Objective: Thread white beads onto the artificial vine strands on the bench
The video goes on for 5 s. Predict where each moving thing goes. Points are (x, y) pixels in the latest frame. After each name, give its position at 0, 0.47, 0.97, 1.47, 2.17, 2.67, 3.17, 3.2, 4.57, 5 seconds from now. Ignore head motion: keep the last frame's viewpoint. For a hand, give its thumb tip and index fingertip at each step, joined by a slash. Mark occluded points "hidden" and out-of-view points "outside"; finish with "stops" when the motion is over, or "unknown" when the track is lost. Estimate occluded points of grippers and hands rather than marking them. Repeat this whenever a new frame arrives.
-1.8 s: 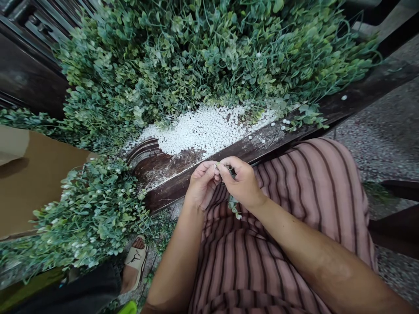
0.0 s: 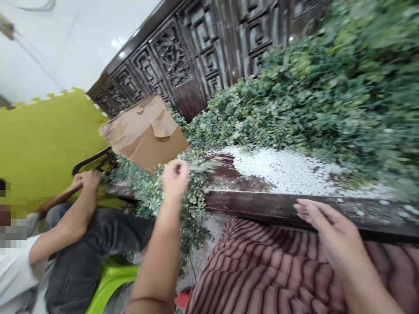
green artificial vine sprig: hidden hidden hidden (249, 147) (296, 179) (313, 192) (299, 192) (299, 193) (306, 205) (296, 216)
left hand: (184, 167)/(186, 167) (218, 146)/(220, 144) (243, 154)/(244, 151) (244, 151)/(245, 150) (287, 194)/(292, 194) (294, 206)/(298, 207) (293, 194)/(289, 190) (293, 194)/(289, 190) (297, 200)/(295, 202) (272, 185)/(273, 184)
right hand: (302, 203)/(295, 201) (299, 205)/(290, 205) (291, 204)/(285, 206) (290, 202)/(284, 206) (305, 176)/(305, 179) (318, 184)/(320, 189) (297, 194)/(296, 192) (296, 195)/(296, 193) (311, 191)/(310, 198) (306, 192)/(301, 202)

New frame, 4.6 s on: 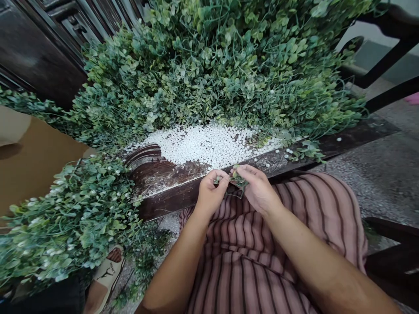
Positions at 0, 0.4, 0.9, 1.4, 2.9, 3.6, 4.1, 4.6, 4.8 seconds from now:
green artificial vine sprig: (236, 181) (230, 198) (226, 193) (224, 193) (223, 198) stops
left hand: (228, 177)/(227, 180) (206, 168)/(206, 166) (204, 163)/(204, 163) (224, 178)/(222, 174) (222, 179)/(220, 174) (222, 180)/(222, 176) (221, 179)/(221, 176) (224, 180)/(223, 177) (225, 180)/(223, 178)
right hand: (236, 167)/(237, 172) (232, 170)/(232, 179) (222, 175)/(227, 180) (223, 178)/(223, 184) (224, 181)/(228, 186) (223, 181)/(228, 186) stops

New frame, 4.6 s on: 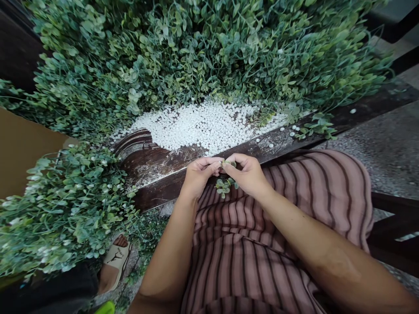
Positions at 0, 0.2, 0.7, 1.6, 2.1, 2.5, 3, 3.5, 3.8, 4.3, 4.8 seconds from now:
green artificial vine sprig: (224, 183) (224, 184) (230, 174) (227, 164) (206, 148) (204, 150) (202, 149) (202, 152) (201, 154) (198, 156) (200, 158)
left hand: (223, 164)/(222, 161) (224, 164)/(223, 162) (225, 175)/(224, 170) (207, 152)/(210, 150) (200, 154)/(205, 152) (194, 145)/(193, 144) (193, 143)/(193, 142) (180, 150)/(183, 151) (189, 151)/(188, 152) (191, 155)/(190, 153) (188, 158)/(192, 155)
right hand: (222, 165)/(226, 170) (221, 165)/(225, 171) (225, 153)/(229, 159) (226, 158)/(226, 166) (210, 142)/(214, 150) (205, 147)/(204, 151) (202, 146)/(202, 150) (199, 153)/(198, 155) (200, 155)/(197, 158) (198, 157)/(198, 160) (199, 158)/(198, 162)

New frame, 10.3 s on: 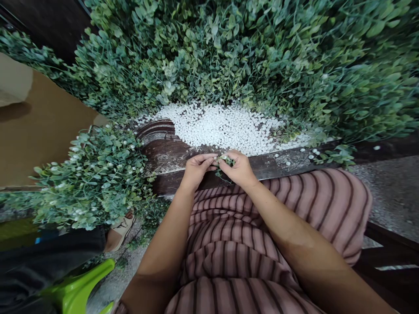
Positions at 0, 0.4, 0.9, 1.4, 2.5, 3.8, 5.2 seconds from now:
left hand: (218, 158)/(216, 156) (219, 158)/(216, 157) (218, 157)/(216, 155) (219, 157)/(217, 155) (222, 156)/(218, 155) (227, 165)/(225, 166) (214, 145)/(217, 147)
right hand: (220, 161)/(220, 163) (221, 160)/(222, 164) (221, 160)/(224, 165) (221, 160)/(225, 165) (222, 157)/(222, 162) (232, 156)/(235, 161) (224, 159)/(227, 163)

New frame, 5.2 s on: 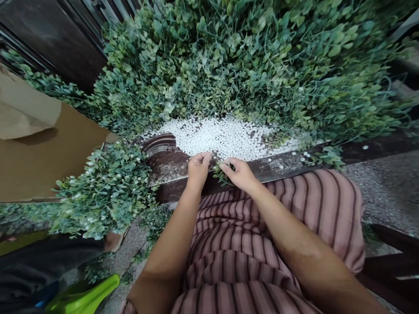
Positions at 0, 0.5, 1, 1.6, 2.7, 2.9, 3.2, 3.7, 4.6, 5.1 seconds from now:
green artificial vine sprig: (221, 173) (221, 177) (221, 178) (219, 178) (220, 178) (220, 178) (219, 179) (157, 159) hidden hidden
left hand: (210, 154)/(212, 156) (218, 164)/(217, 161) (219, 164)/(217, 161) (219, 163)/(218, 160) (218, 163)/(216, 164) (220, 164)/(216, 165) (220, 165)/(217, 163) (134, 154)/(134, 152) (238, 138)/(239, 130) (257, 126)/(258, 127)

